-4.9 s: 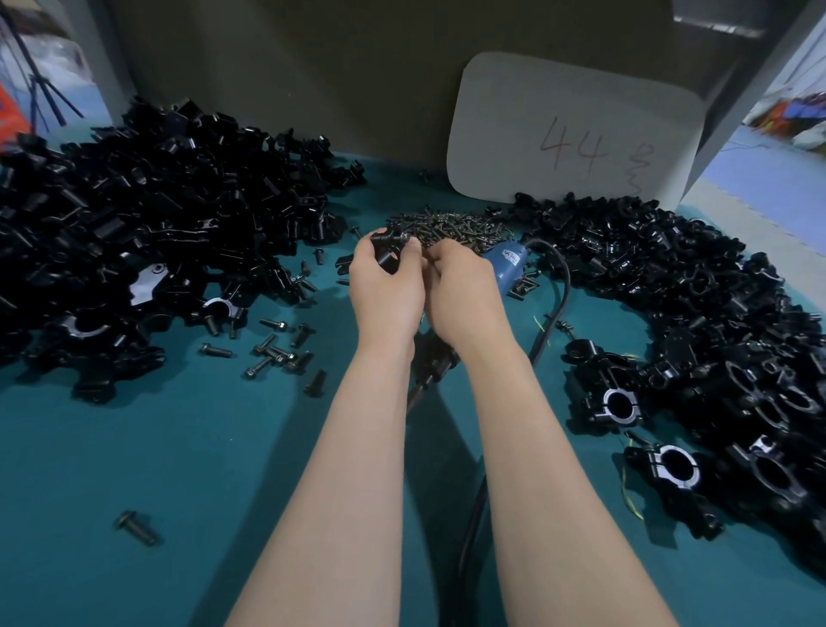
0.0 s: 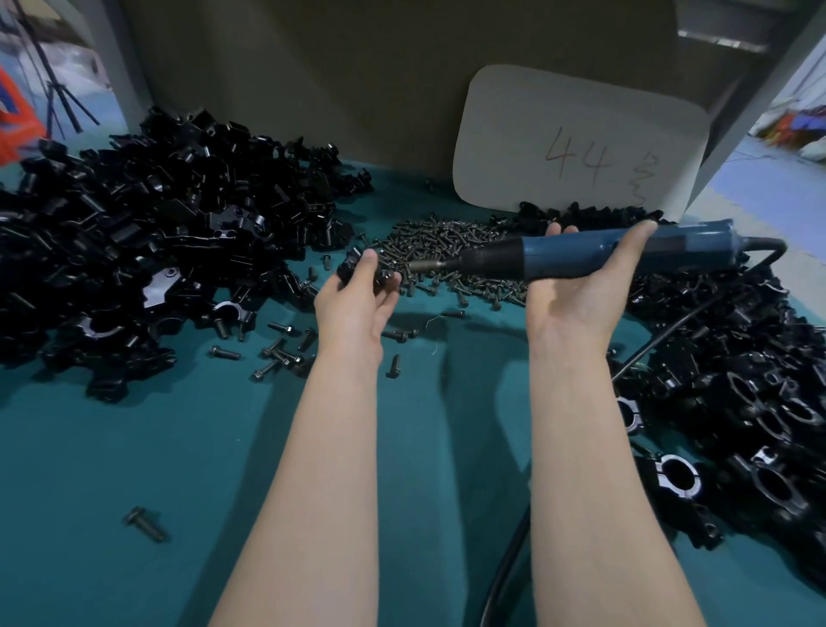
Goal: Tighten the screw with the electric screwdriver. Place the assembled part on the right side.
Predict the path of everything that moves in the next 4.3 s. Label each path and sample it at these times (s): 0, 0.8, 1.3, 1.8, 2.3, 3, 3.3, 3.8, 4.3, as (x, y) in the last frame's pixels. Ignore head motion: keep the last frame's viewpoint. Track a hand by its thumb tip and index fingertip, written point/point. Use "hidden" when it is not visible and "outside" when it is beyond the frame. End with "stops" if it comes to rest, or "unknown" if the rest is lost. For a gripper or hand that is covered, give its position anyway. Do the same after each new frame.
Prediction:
blue electric screwdriver: (587, 253) (575, 219) (566, 216) (567, 215) (571, 216) (575, 199) (571, 194) (583, 196) (533, 288)
black clamp assembly: (364, 271) (353, 277) (350, 276) (352, 278) (355, 273) (366, 280) (363, 278) (379, 286) (376, 267)
left hand: (377, 253)/(371, 267) (369, 258)/(369, 273) (366, 263)/(368, 274) (367, 263)/(369, 274) (372, 260)/(368, 269) (375, 265)/(379, 280) (372, 262)/(375, 278) (391, 273)/(390, 285) (403, 262)/(378, 252)
right hand: (630, 226)/(604, 229) (581, 201)/(588, 201) (560, 192)/(582, 188) (556, 192)/(582, 190) (573, 192)/(579, 191) (568, 178)/(572, 177) (566, 162)/(577, 164) (591, 184)/(583, 168) (507, 270)/(588, 247)

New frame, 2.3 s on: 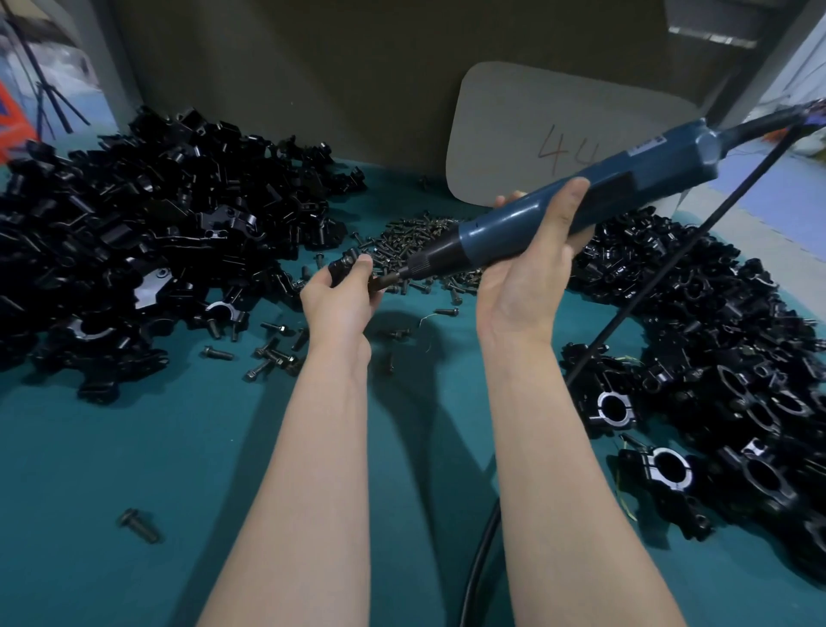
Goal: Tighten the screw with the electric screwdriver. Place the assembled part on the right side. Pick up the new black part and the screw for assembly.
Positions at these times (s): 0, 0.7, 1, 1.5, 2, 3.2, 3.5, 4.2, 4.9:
blue electric screwdriver: (561, 212) (564, 195) (560, 190) (573, 192) (526, 285) (510, 315) stops
black clamp assembly: (348, 271) (359, 279) (356, 277) (372, 284) (369, 266) (748, 351) (764, 332) hidden hidden
black clamp body: hidden hidden hidden hidden hidden hidden hidden (228, 225) (244, 231)
left hand: (365, 259)/(361, 268) (368, 264)/(372, 279) (365, 261)/(368, 277) (385, 271)/(384, 284) (396, 260)/(371, 250) (736, 357)/(748, 343) (727, 336)/(751, 335) (220, 234)/(217, 219) (252, 220)/(241, 209)
right hand: (563, 188)/(570, 188) (558, 174)/(562, 174) (555, 159)/(567, 160) (580, 180)/(573, 164) (500, 267)/(580, 243) (775, 344)/(805, 335) (787, 327)/(803, 301) (271, 261)/(269, 223) (313, 216)/(318, 220)

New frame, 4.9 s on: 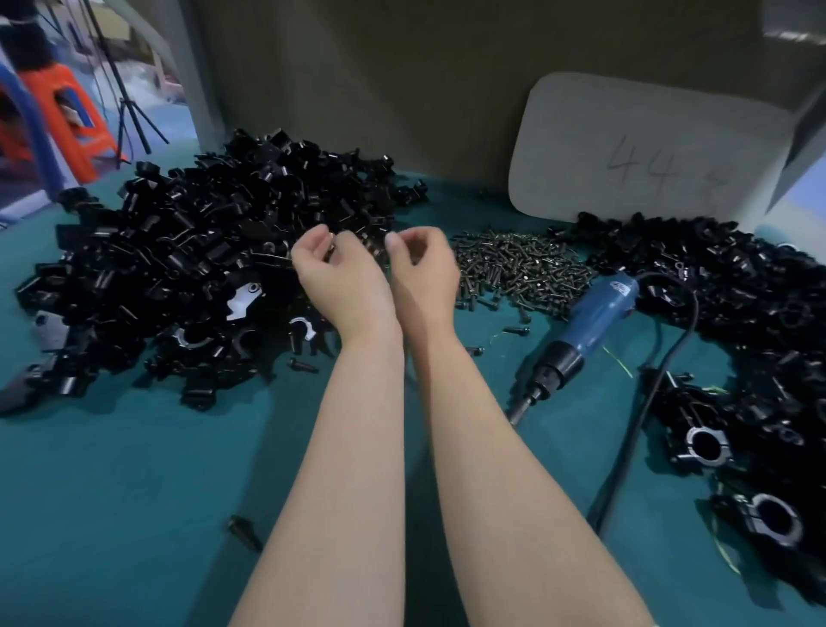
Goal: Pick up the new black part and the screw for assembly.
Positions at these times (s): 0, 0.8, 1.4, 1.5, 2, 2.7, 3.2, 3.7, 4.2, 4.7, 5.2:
black clamp body: (330, 248) (613, 255) (603, 259) (600, 257) (580, 256) (539, 275) (486, 277) (485, 288) (491, 224) (621, 265) (615, 265)
black half-clamp bracket: hidden hidden hidden hidden hidden (606, 259) (542, 271) (650, 309) (522, 283) (408, 308) (408, 308)
left hand: (339, 239)/(328, 227) (606, 261)/(609, 254) (606, 276)/(614, 268) (613, 275)/(613, 269) (582, 238)/(596, 262) (525, 268)/(531, 258) (489, 275)/(488, 264) (496, 283)/(501, 281) (508, 222)/(502, 203) (622, 270)/(642, 267) (622, 267)/(635, 267)
right hand: (393, 234)/(397, 238) (644, 302)/(652, 299) (636, 312)/(665, 292) (637, 308)/(662, 293) (639, 304)/(645, 298) (618, 262)/(634, 257) (540, 282)/(539, 267) (663, 295)/(677, 288) (507, 290)/(505, 281) (653, 323)/(670, 317) (645, 325)/(661, 314)

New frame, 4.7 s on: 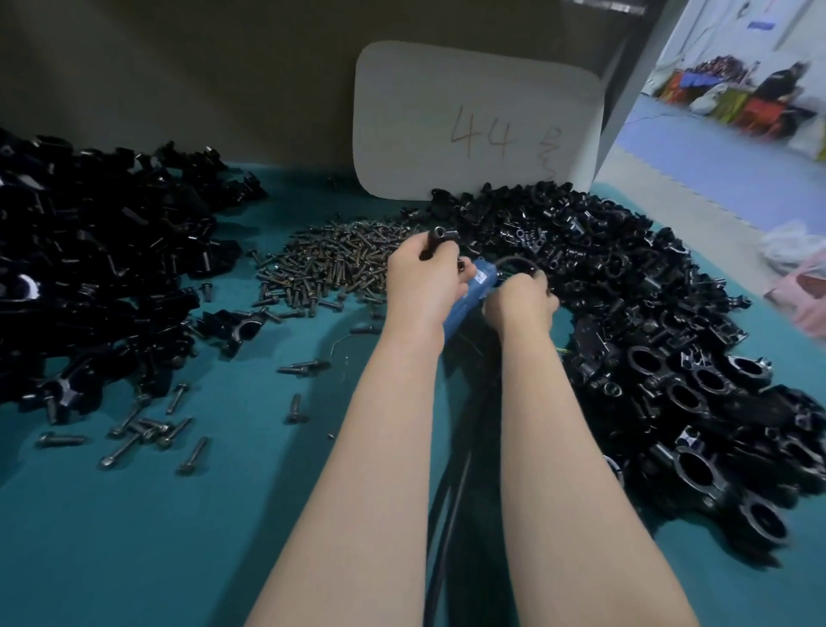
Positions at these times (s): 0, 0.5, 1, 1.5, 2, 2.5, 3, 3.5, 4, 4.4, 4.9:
black clamp body: (441, 246) (436, 246) (428, 251) (418, 259) (300, 263) (309, 283) (312, 285) (292, 296) (289, 288) (300, 295) (311, 291)
black clamp cap: hidden hidden hidden (523, 256) (327, 255) (333, 285) (334, 281) (301, 303) (302, 289) (308, 297) (318, 291)
small metal screw: (365, 330) (365, 330) (365, 330) (365, 330) (365, 330) (365, 330) (365, 330) (367, 332) (310, 280) (311, 288) (315, 282)
left hand: (446, 250)/(459, 245) (445, 247)/(453, 246) (412, 235)/(433, 240) (399, 251)/(416, 247) (318, 257)/(314, 251) (323, 269)/(301, 252) (338, 264)/(317, 260) (286, 275)/(297, 287) (302, 272)/(276, 254) (312, 279)/(292, 257) (324, 283)/(286, 259)
right hand: (500, 294)/(518, 285) (495, 298)/(511, 283) (500, 305)/(511, 297) (516, 260)/(526, 247) (335, 284)/(322, 262) (338, 277)/(316, 276) (343, 274)/(324, 276) (378, 327)/(370, 320) (319, 269)/(312, 263) (322, 274)/(315, 274) (322, 262)/(320, 266)

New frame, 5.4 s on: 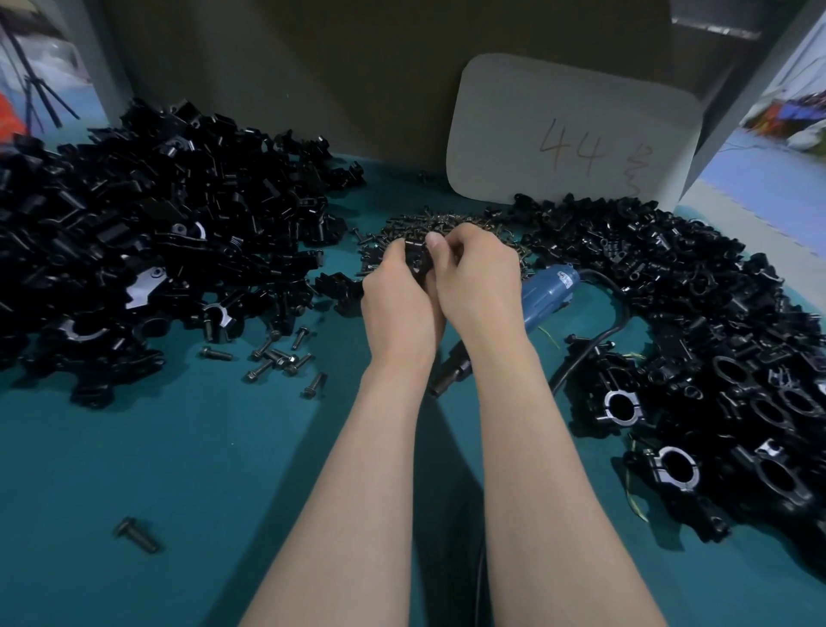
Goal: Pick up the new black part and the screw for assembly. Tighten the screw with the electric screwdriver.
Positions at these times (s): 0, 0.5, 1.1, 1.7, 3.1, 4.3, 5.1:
blue electric screwdriver: (523, 308) (523, 308) (523, 308) (523, 308) (523, 308) (520, 315) (561, 260)
black clamp body: (417, 261) (417, 266) (375, 244) (380, 236) (397, 243) (392, 256) (372, 263)
black clamp cap: (422, 262) (422, 268) (382, 252) (388, 243) (404, 245) (401, 263) (380, 263)
small metal screw: hidden hidden (402, 327) (438, 246) (426, 247) hidden hidden
left hand: (427, 247)/(401, 237) (428, 265)/(405, 247) (381, 229)/(380, 235) (385, 222)/(388, 217) (423, 240)/(415, 229) (405, 240)/(399, 249) (381, 257)/(366, 241)
right hand: (433, 226)/(436, 249) (432, 235)/(436, 253) (409, 327)/(408, 309) (440, 235)/(436, 237) (433, 230)/(428, 280) (499, 298)/(560, 287) (628, 200)/(596, 225)

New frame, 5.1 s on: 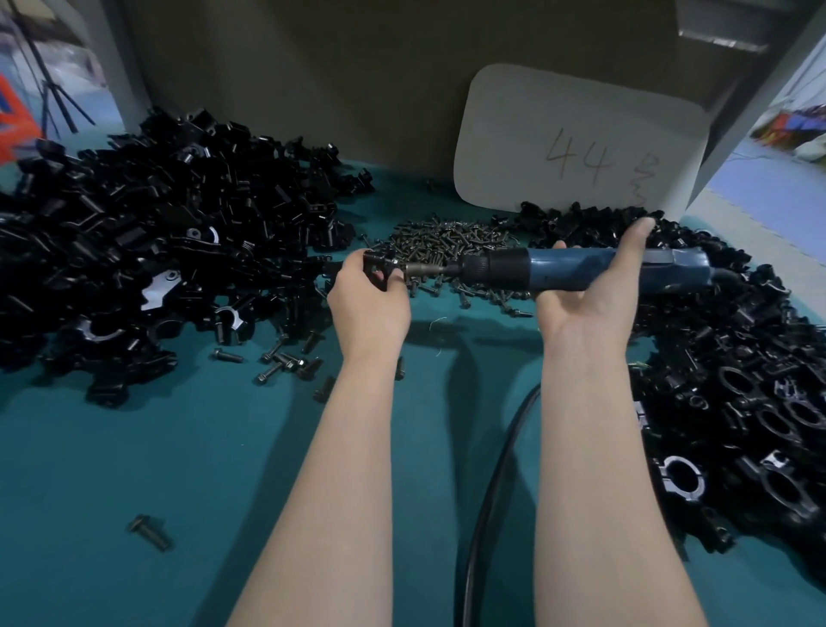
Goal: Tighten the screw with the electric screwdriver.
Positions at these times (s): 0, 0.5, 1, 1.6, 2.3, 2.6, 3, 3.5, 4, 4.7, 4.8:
blue electric screwdriver: (568, 269) (571, 266) (574, 263) (577, 249) (584, 230) (588, 233) (581, 229) (582, 251) (555, 275) stops
black clamp body: (381, 269) (381, 272) (380, 274) (375, 278) (365, 286) (367, 287) (367, 287) (367, 285) (373, 256) stops
black clamp cap: (388, 269) (387, 272) (388, 276) (383, 278) (380, 294) (383, 297) (382, 295) (382, 294) (379, 257) stops
left hand: (390, 264)/(375, 247) (397, 274)/(392, 281) (400, 276)/(379, 280) (397, 282)/(377, 298) (400, 298)/(380, 307) (400, 305)/(386, 320) (401, 302)/(385, 316) (397, 301)/(377, 306) (382, 257)/(351, 237) (380, 257)/(352, 244) (380, 257)/(352, 245)

